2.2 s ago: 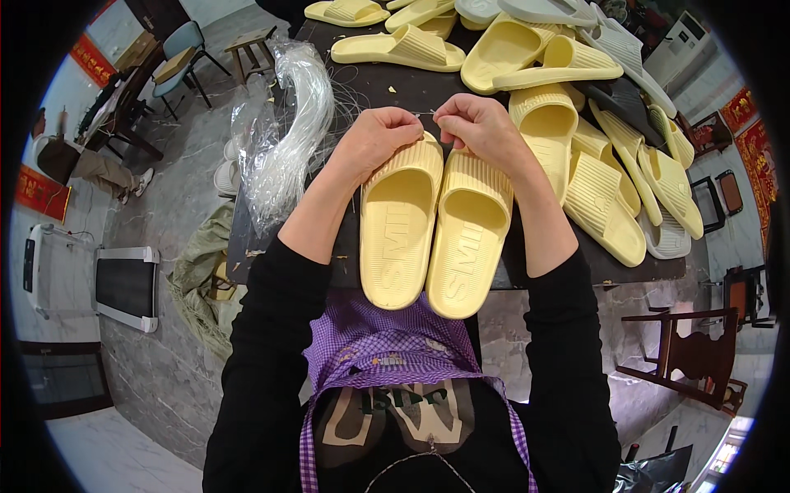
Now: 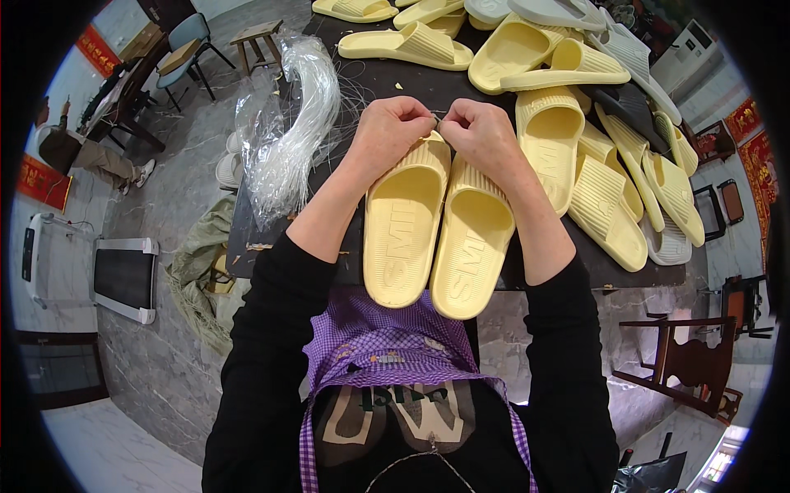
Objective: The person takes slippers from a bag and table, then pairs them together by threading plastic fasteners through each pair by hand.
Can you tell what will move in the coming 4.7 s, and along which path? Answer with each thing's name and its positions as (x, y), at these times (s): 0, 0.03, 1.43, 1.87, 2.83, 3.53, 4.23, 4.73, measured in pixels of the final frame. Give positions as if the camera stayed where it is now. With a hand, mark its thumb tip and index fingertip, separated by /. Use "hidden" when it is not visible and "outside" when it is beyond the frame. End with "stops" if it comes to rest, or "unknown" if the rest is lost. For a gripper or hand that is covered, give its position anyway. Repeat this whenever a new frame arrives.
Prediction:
left hand: (430, 123)/(429, 123) (430, 123)/(429, 123) (428, 128)/(433, 131) (428, 130)/(430, 135) (412, 122)/(416, 119) unknown
right hand: (448, 123)/(453, 122) (448, 123)/(453, 122) (443, 127)/(447, 129) (443, 129)/(446, 129) (494, 146)/(490, 143) unknown

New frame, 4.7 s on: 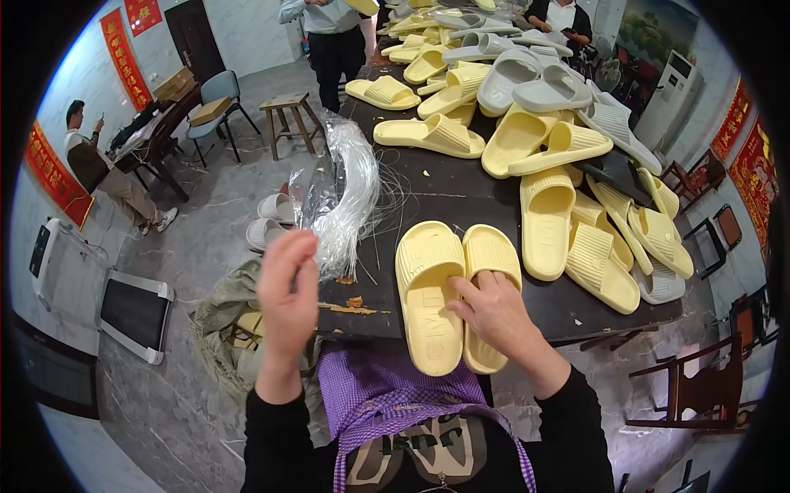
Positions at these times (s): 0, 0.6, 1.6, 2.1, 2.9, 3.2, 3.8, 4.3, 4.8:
yellow slipper: (431, 296) (461, 220) (470, 83) stops
yellow slipper: (492, 290) (523, 194) (486, 82) (498, 100) stops
yellow slipper: hidden hidden hidden hidden hidden (307, 357) (294, 354) (211, 311) (356, 285)
yellow slipper: hidden hidden hidden hidden hidden (316, 352) (307, 345) (229, 296) (429, 245)
left hand: (309, 263)/(314, 239) (345, 281)/(350, 264) (347, 300)/(347, 282) (249, 331)/(248, 333) (284, 341)/(292, 343) (300, 356)/(304, 358) (290, 369)/(290, 358) (201, 334)/(186, 318) (336, 318)/(329, 299)
right hand: (463, 303)/(459, 286) (494, 208)/(494, 202) (511, 72)/(514, 66) (447, 300)/(436, 290) (474, 326)/(463, 312) (465, 323)/(455, 310) (445, 314)/(434, 307) (433, 311)/(423, 306) (469, 213)/(450, 212)

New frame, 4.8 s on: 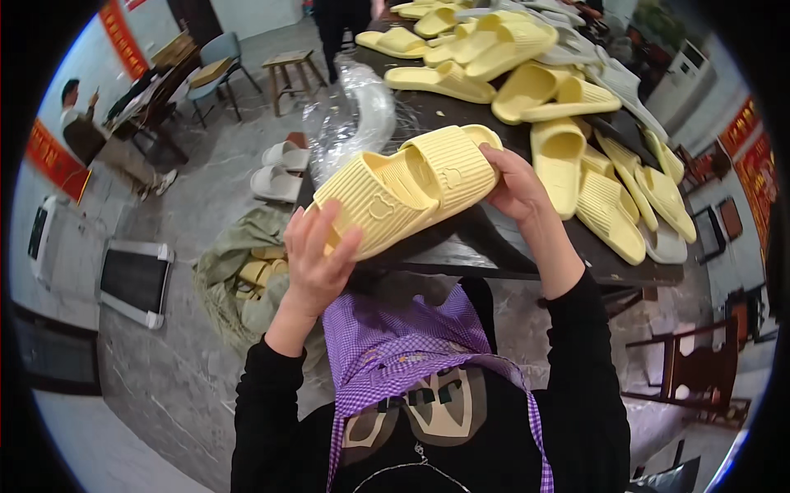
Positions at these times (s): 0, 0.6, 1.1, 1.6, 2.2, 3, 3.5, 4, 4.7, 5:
yellow slipper: (368, 210) (409, 177) (442, 223) stops
yellow slipper: (442, 173) (535, 161) (497, 194) stops
thin clear plastic fastener: hidden hidden hidden (402, 101) (501, 61) (481, 186) (465, 221) (509, 228) (512, 204) (494, 197)
bundle of clear plastic fasteners: (358, 117) (358, 117) (358, 117) (345, 126) (364, 131) (366, 139) stops
left hand: (346, 242)/(342, 214) (319, 161)/(321, 141) (414, 142)/(426, 130) (390, 154)/(389, 137) (375, 163)/(371, 161) (471, 182)/(476, 179) (428, 159)/(437, 163) (417, 185)/(425, 189) (437, 206)/(445, 213) (450, 182)/(456, 187)
right hand: (484, 143)/(463, 143) (590, 140)/(580, 134) (469, 97)/(472, 98) (397, 85)/(405, 93) (551, 35)/(561, 48) (495, 186)/(495, 194) (491, 278)/(494, 283) (588, 252)/(587, 254) (592, 193)/(584, 190) (541, 190)/(539, 187)

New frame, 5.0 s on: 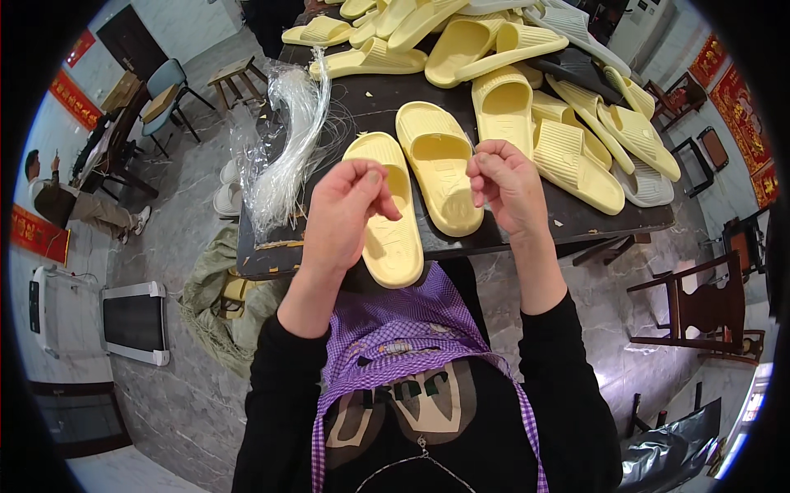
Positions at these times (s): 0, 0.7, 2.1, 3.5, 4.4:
yellow slipper: (441, 168) (442, 168) (473, 210) stops
thin clear plastic fastener: (430, 173) (430, 119) (481, 177) (415, 149) (486, 274)
left hand: (374, 169)/(383, 171) (420, 112)/(416, 118) (455, 135)/(448, 140) (409, 81)/(421, 85) (447, 227)/(460, 222)
right hand: (483, 153)/(481, 150) (450, 143)/(455, 139) (508, 227)/(508, 223) (433, 245)/(410, 228) (528, 234)/(528, 234)

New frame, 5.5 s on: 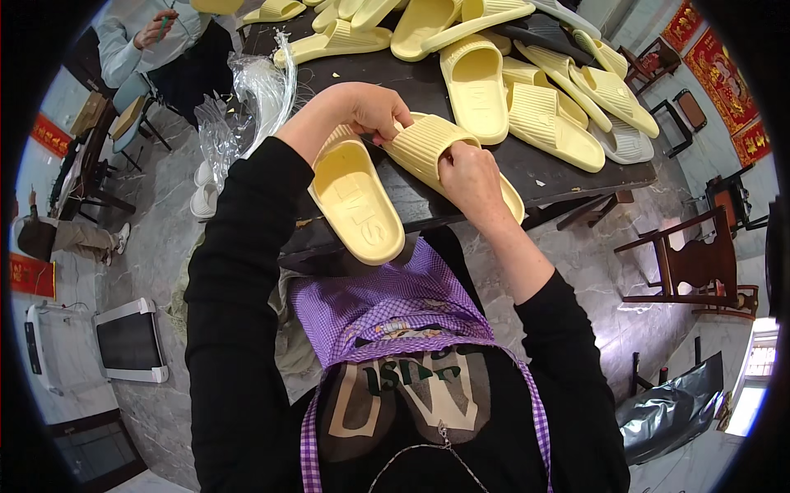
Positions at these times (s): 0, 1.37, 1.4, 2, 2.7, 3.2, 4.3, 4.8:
yellow slipper: (353, 195) (353, 195) (353, 195) (353, 195) (353, 195) (353, 195) (353, 195) (317, 173)
yellow slipper: (447, 166) (434, 178) (434, 178) (434, 178) (434, 178) (434, 178) (434, 178) (418, 211)
thin clear plastic fastener: (422, 138) (377, 115) (378, 113) (366, 101) (365, 131) (365, 107) (328, 124) (358, 113)
left hand: (392, 140)/(405, 144) (378, 114)/(369, 115) (377, 115)/(369, 116) (318, 61)/(352, 78) (304, 58)/(345, 71) (335, 127)/(341, 125) (349, 172)/(353, 172) (333, 150)/(340, 153)
right hand: (443, 152)/(451, 160) (384, 124)/(386, 119) (383, 127)/(384, 122) (374, 106)/(370, 107) (379, 134)/(380, 136) (390, 134)/(389, 137) (340, 116)/(340, 121) (358, 114)/(360, 118)

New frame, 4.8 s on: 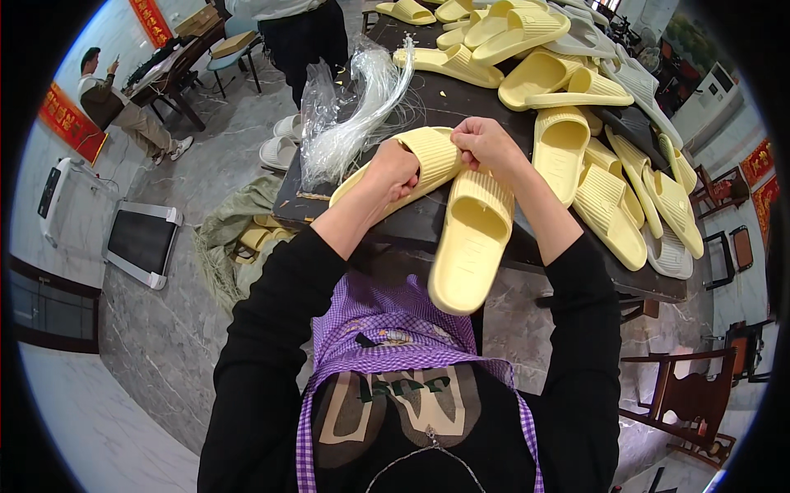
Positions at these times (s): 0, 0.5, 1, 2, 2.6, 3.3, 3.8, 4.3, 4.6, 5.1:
yellow slipper: (397, 169) (408, 170) (411, 170) (438, 167) (437, 194) stops
yellow slipper: (472, 238) (456, 237) (455, 236) (456, 219) (487, 223) stops
thin clear plastic fastener: (452, 134) (452, 136) (458, 137) (492, 128) (487, 129) (490, 132) stops
left hand: (418, 157)/(422, 162) (429, 153)/(432, 162) (441, 152)/(439, 158) (482, 119)/(482, 113) (482, 143)/(479, 143) (486, 133)/(488, 140) (488, 131)/(490, 140) (487, 132)/(489, 141) (486, 135)/(488, 142) (489, 141)/(489, 145)
right hand: (452, 135)/(451, 140) (452, 145)/(447, 146) (452, 147)/(449, 150) (497, 132)/(494, 131) (496, 128)/(491, 126) (499, 134)/(499, 133) stops

